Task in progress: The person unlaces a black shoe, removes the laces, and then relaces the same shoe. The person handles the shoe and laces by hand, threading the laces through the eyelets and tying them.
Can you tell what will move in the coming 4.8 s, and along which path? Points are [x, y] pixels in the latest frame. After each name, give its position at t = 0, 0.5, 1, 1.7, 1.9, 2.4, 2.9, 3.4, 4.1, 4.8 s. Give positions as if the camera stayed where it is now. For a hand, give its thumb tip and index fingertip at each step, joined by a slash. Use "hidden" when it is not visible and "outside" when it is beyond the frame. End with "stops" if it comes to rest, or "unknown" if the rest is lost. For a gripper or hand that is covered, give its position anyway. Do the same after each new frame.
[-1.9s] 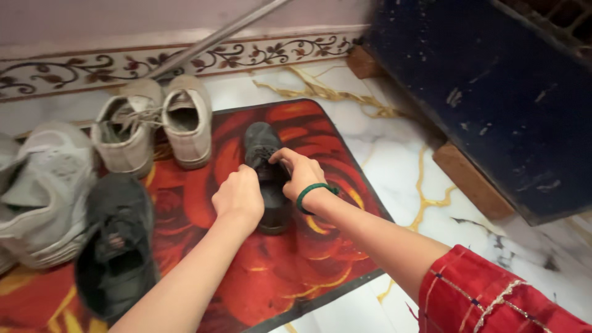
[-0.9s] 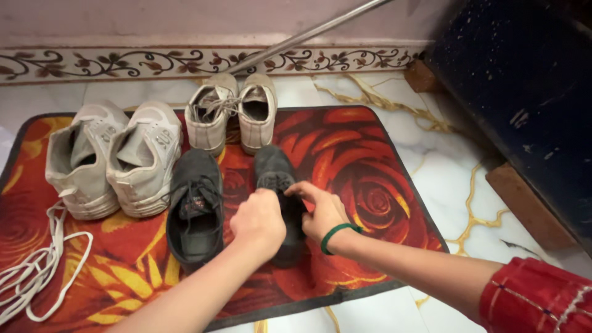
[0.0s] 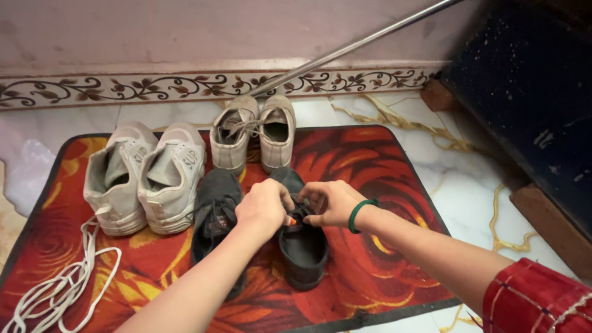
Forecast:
black shoelace: [298, 212] [300, 210] [298, 216] [294, 214] [295, 217] [293, 214] [299, 206] [299, 211] [302, 202] [298, 199]
left hand: [287, 216]/[289, 209] [287, 216]/[294, 212] [286, 225]/[295, 213] [295, 212]/[296, 206] [293, 209]/[295, 207] [298, 209]/[289, 208] [297, 205]/[298, 196] [297, 208]/[294, 205] [300, 199]/[292, 196] [295, 183]/[295, 202]
right hand: [307, 221]/[303, 202] [308, 223]/[302, 203] [310, 227]/[301, 200] [306, 204]/[306, 199] [305, 210]/[306, 203] [308, 211]/[307, 201] [310, 207]/[311, 200] [303, 206]/[307, 199] [306, 199]/[308, 197] [309, 197]/[310, 196]

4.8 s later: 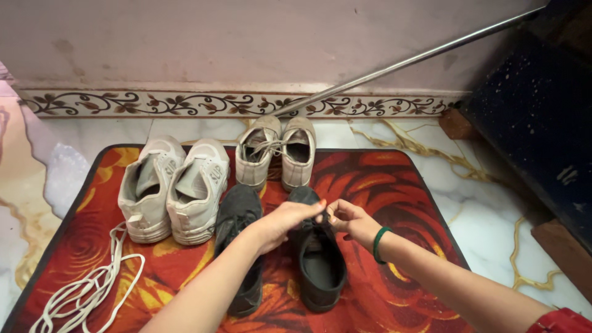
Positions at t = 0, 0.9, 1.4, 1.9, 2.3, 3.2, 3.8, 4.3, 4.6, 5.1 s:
black shoelace: [321, 222] [317, 219] [330, 218] [326, 221] [328, 223] [330, 236] [329, 236] [321, 231] [323, 230] [309, 214]
left hand: [318, 206]/[316, 224] [306, 202]/[295, 198] [305, 173]/[293, 188] [270, 187]/[238, 167] [309, 221]/[308, 212] [319, 237]/[322, 227] [325, 246]/[324, 238] [321, 215]/[319, 227] [322, 227]/[316, 229] [284, 184]/[296, 193]
right hand: [329, 220]/[330, 219] [325, 210]/[328, 210] [349, 164]/[350, 176] [374, 167]/[371, 173] [350, 207]/[358, 198] [335, 240]/[345, 218] stops

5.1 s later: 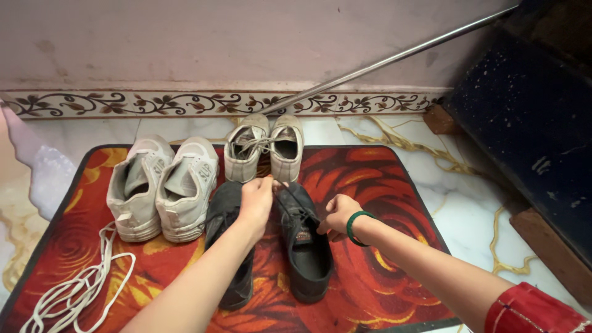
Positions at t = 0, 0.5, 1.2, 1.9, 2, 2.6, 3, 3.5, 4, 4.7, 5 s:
black shoelace: [296, 207] [300, 215] [311, 216] [305, 210] [306, 210] [306, 215] [305, 215] [304, 221] stops
left hand: [270, 178]/[283, 186] [299, 225]/[283, 204] [309, 216]/[300, 217] [298, 189]/[294, 192] [296, 185]/[292, 190] [300, 226]/[290, 212] [300, 227]/[289, 216] [296, 228]/[287, 224] [296, 228]/[285, 219] [299, 232]/[284, 221] [296, 228]/[288, 221]
right hand: [320, 230]/[331, 211] [320, 231]/[330, 212] [320, 231]/[330, 213] [321, 229]/[329, 210] [320, 231]/[329, 212] [317, 229]/[312, 202] [315, 229]/[301, 217] [318, 233]/[308, 227] [317, 235]/[304, 229] [301, 241]/[303, 229] [311, 248]/[311, 239]

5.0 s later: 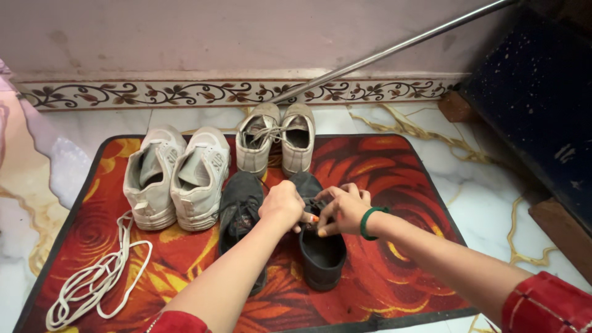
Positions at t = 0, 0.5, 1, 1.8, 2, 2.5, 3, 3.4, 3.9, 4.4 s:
right hand: [323, 237]/[323, 228] [310, 231]/[315, 214] [311, 225]/[314, 216] [315, 235]/[318, 221] [311, 228]/[312, 217] [316, 243]/[316, 231] [318, 244]/[319, 235] [308, 229]/[311, 218] [329, 253]/[326, 245] [316, 242]/[317, 230]

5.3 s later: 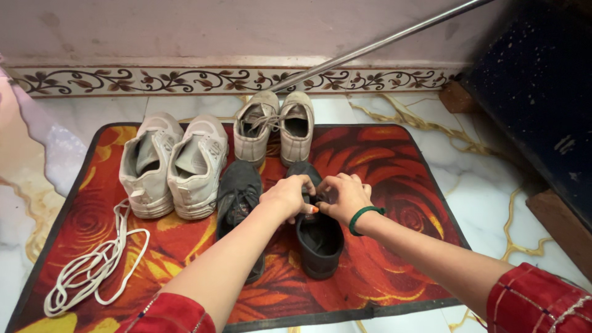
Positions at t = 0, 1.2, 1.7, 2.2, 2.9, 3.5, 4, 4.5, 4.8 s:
black shoelace: [314, 199] [334, 188] [338, 188] [320, 196] [320, 201] [312, 195] [313, 200] stops
left hand: [314, 212]/[310, 196] [311, 216]/[311, 201] [313, 217]/[312, 199] [309, 220]/[308, 205] [317, 218]/[311, 207] [308, 198]/[303, 206] [307, 202]/[307, 201] stops
right hand: [321, 208]/[320, 192] [386, 139]/[379, 144] [374, 154]/[366, 148] [328, 218]/[315, 188] [323, 214]/[322, 193] [325, 212]/[329, 193] stops

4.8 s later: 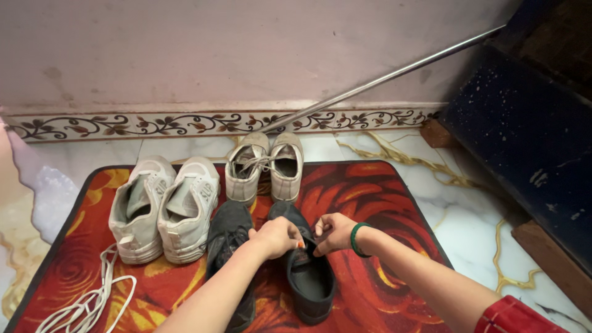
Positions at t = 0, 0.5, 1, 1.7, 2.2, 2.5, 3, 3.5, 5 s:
left hand: [298, 246]/[298, 245] [297, 265]/[303, 264] [304, 265]/[304, 261] [310, 261]/[302, 271] [304, 270]/[306, 275] [309, 245]/[312, 248] [309, 224]/[312, 228] [311, 234]/[310, 244] [298, 237]/[298, 244]

